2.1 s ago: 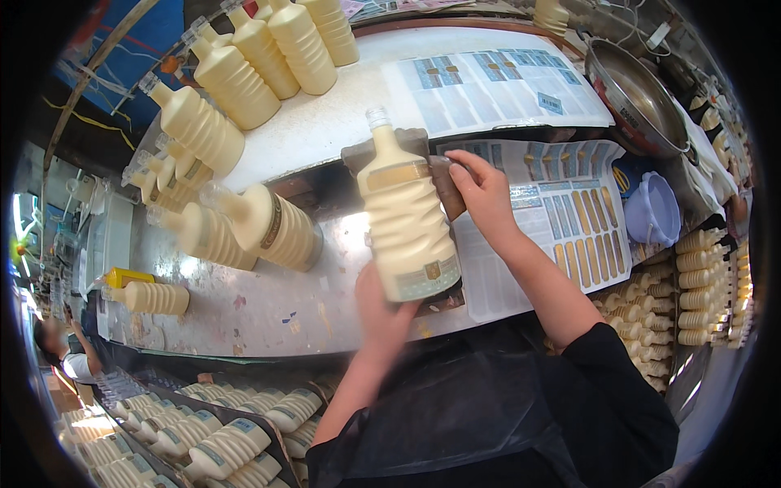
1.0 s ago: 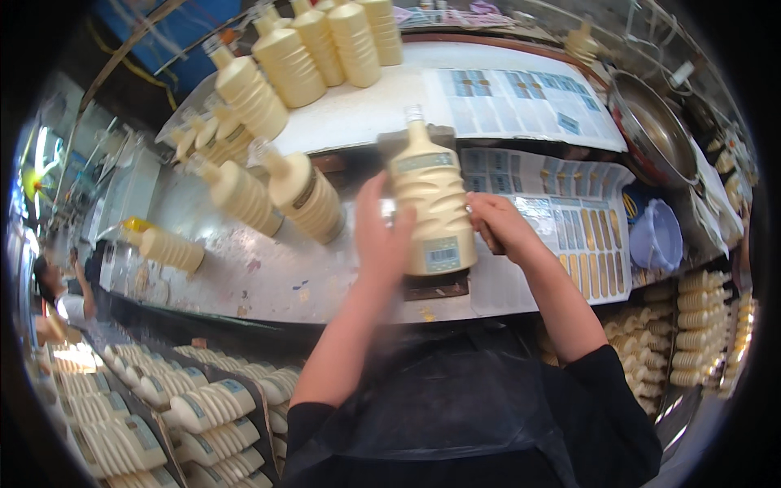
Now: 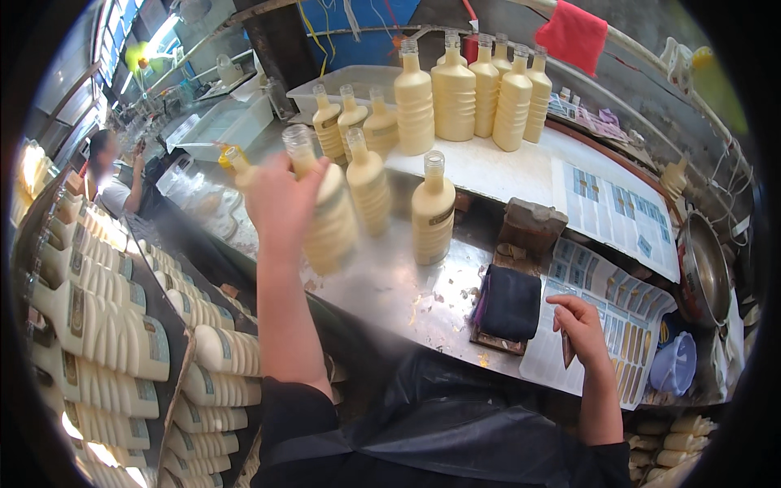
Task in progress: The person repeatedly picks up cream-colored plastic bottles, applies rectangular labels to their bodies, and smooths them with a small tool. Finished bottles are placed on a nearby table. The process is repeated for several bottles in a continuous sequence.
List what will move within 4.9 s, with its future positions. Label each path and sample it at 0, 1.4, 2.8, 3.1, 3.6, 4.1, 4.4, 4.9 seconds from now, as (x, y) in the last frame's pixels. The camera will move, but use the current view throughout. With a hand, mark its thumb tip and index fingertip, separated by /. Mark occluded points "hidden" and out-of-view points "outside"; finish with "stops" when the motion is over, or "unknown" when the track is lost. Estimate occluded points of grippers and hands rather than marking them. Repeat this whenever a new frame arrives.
cream ribbed bottle: (325, 217) (316, 115) stops
cream ribbed bottle: (245, 177) (245, 177) (529, 273) (514, 275) (511, 271) (526, 271) stops
brown flat scraper: (567, 349) (563, 329) (561, 320) (547, 325) (574, 401) (572, 404) stops
gold strip label: (601, 360) (601, 360) (601, 360) (601, 360) (601, 360) (601, 360) (598, 373) (583, 330)
left hand: (321, 163)/(295, 166) (255, 121)/(233, 114) (537, 257)/(520, 221) (520, 276)/(497, 239) (516, 287)/(493, 237) (537, 320)/(540, 276) (561, 361)/(576, 355) (570, 355)/(581, 345)
right hand: (556, 311)/(546, 303) (556, 295)/(549, 294) (543, 285)/(535, 261) (534, 280)/(529, 263) (584, 369)/(584, 367) (574, 404)/(586, 387) (576, 403)/(583, 392) (581, 366)/(576, 351)

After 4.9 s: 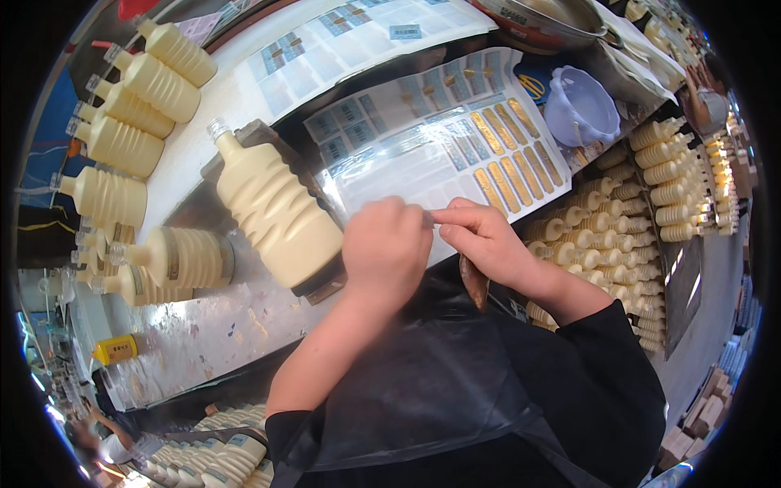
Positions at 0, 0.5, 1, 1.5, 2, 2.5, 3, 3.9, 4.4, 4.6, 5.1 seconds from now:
brown flat scraper: (473, 281) (374, 236) (326, 203) (322, 209) (318, 213) (318, 214) (326, 194) (322, 200) (319, 200) (322, 201) (325, 191)
gold strip label: (395, 203) (271, 204) (238, 172) (243, 174) stops
left hand: (419, 228)/(416, 213) (258, 214)/(257, 218) (229, 193)/(230, 200) (232, 193)/(231, 201) (233, 195)/(231, 203) (234, 194)/(231, 203) (230, 194)/(226, 184) (246, 176)/(233, 176) stops
right hand: (443, 228)/(424, 216) (312, 190)/(317, 199) (278, 160)/(288, 166) (278, 162)/(288, 169) (278, 164)/(286, 170) (279, 165)/(286, 167) (275, 152)/(266, 151) (266, 164)/(269, 153) (265, 162)/(269, 155) (268, 163)/(270, 157) (269, 151)/(267, 153)

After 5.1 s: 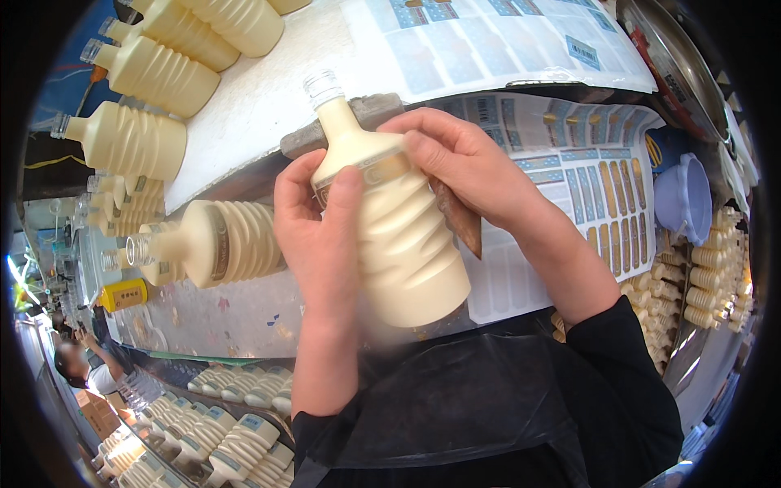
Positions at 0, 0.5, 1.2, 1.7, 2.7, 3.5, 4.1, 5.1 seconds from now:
brown flat scraper: (459, 220) (451, 225) (465, 177) (390, 161) (452, 228) (459, 222) (460, 226) (388, 153)
left hand: (350, 168)/(326, 154) (349, 168)/(327, 154) (349, 165)/(330, 153) (313, 170)/(323, 151) (321, 169)/(336, 158) (318, 171)/(348, 155) (319, 172)/(343, 157) (306, 170)/(340, 157)
right hand: (396, 141)/(382, 136) (396, 144)/(382, 140) (447, 110)/(422, 116) (430, 179)/(419, 152) (381, 158)/(394, 139) (394, 150)/(396, 134) (393, 154)/(399, 135) (401, 164)/(395, 119)

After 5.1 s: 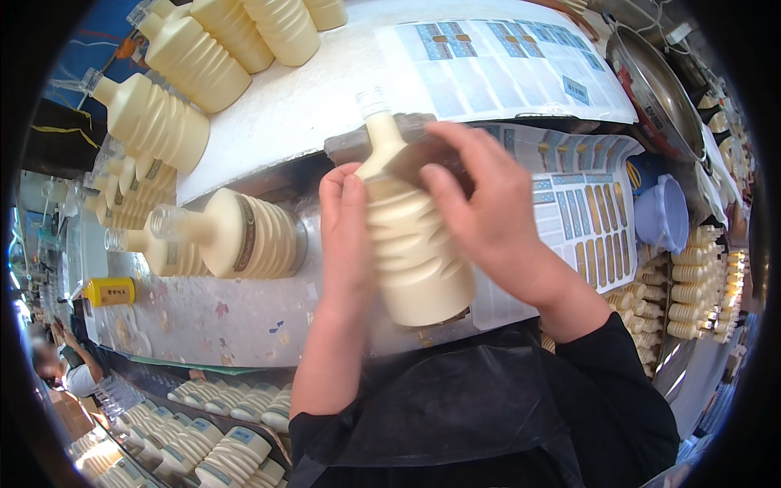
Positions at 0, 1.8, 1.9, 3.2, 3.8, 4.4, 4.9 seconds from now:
brown flat scraper: (425, 161) (434, 117) (425, 117) (426, 123) (352, 132) (432, 131) (503, 159)
left hand: (339, 174)/(368, 166) (353, 179)/(364, 165) (354, 177)/(365, 164) (414, 227)/(380, 176) (422, 201)/(391, 169) (342, 185)/(374, 176) (405, 244)/(369, 205)
right hand: (435, 171)/(433, 134) (443, 124)/(445, 87) (439, 122)/(443, 83) (439, 124)/(437, 86) (374, 144)/(365, 109) (451, 141)/(449, 109) (495, 110)/(483, 110)

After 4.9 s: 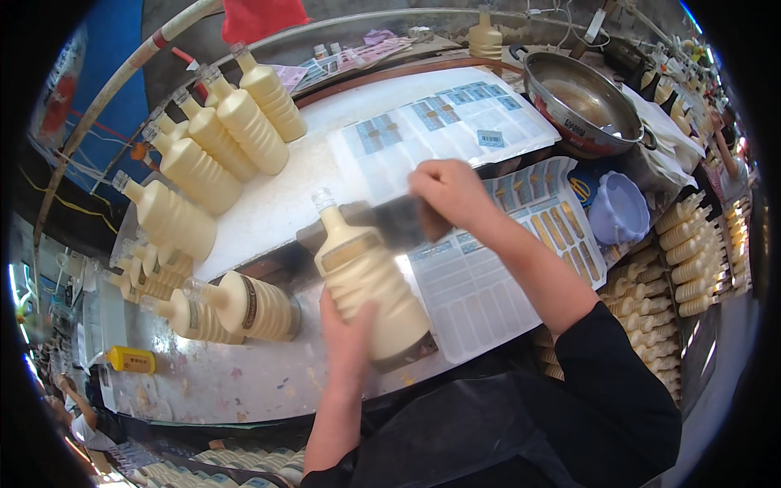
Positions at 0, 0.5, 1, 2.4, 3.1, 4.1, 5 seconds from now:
brown flat scraper: (432, 220) (429, 190) hidden (467, 340) (449, 348) (449, 352) (410, 312)
blue label with gold emblem: (389, 129) (389, 129) (414, 155) (392, 330) (389, 328) stops
left hand: (369, 301)/(341, 277) (364, 309)/(335, 281) (355, 312)/(321, 288) (349, 331)/(334, 306) (367, 325)/(339, 305) (365, 329)/(341, 306) (395, 344)/(347, 309)
right hand: (415, 184)/(410, 186) (425, 168)/(428, 171) (441, 190)/(430, 174) (436, 312)/(425, 290) (407, 316)/(404, 298) (406, 313)/(403, 293) (431, 314)/(424, 301)

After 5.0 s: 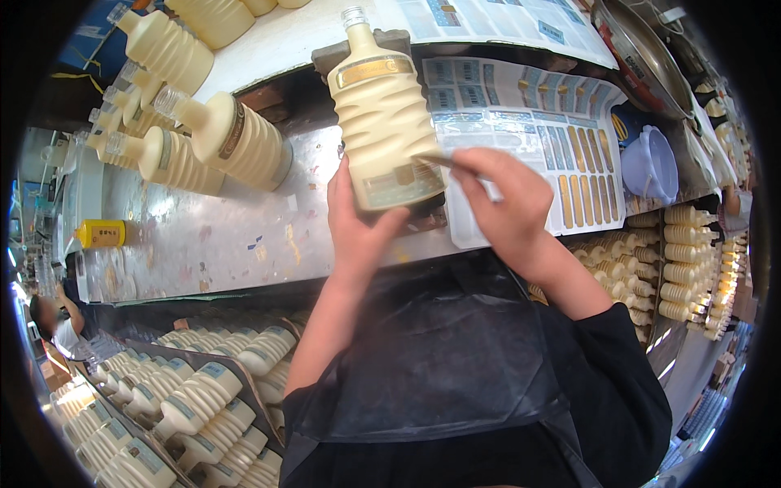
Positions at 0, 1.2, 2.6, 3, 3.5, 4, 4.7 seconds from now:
brown flat scraper: (437, 161) (456, 238) (443, 183) (465, 171) (452, 170) (418, 183) (445, 174)
blue label with gold emblem: (402, 181) (399, 182) (414, 182) (423, 186) stops
left hand: (401, 207)/(352, 155) (349, 180)/(341, 151) (364, 181)/(342, 153) (407, 211)/(340, 158) (425, 196)/(366, 148) (429, 187)/(373, 146) (370, 183)/(347, 154)
right hand: (461, 170)/(458, 150) (430, 169)/(417, 150) (455, 184)/(455, 152) (469, 171)/(466, 141) (462, 180)/(456, 157) (440, 193)/(429, 167) (451, 189)/(450, 170)

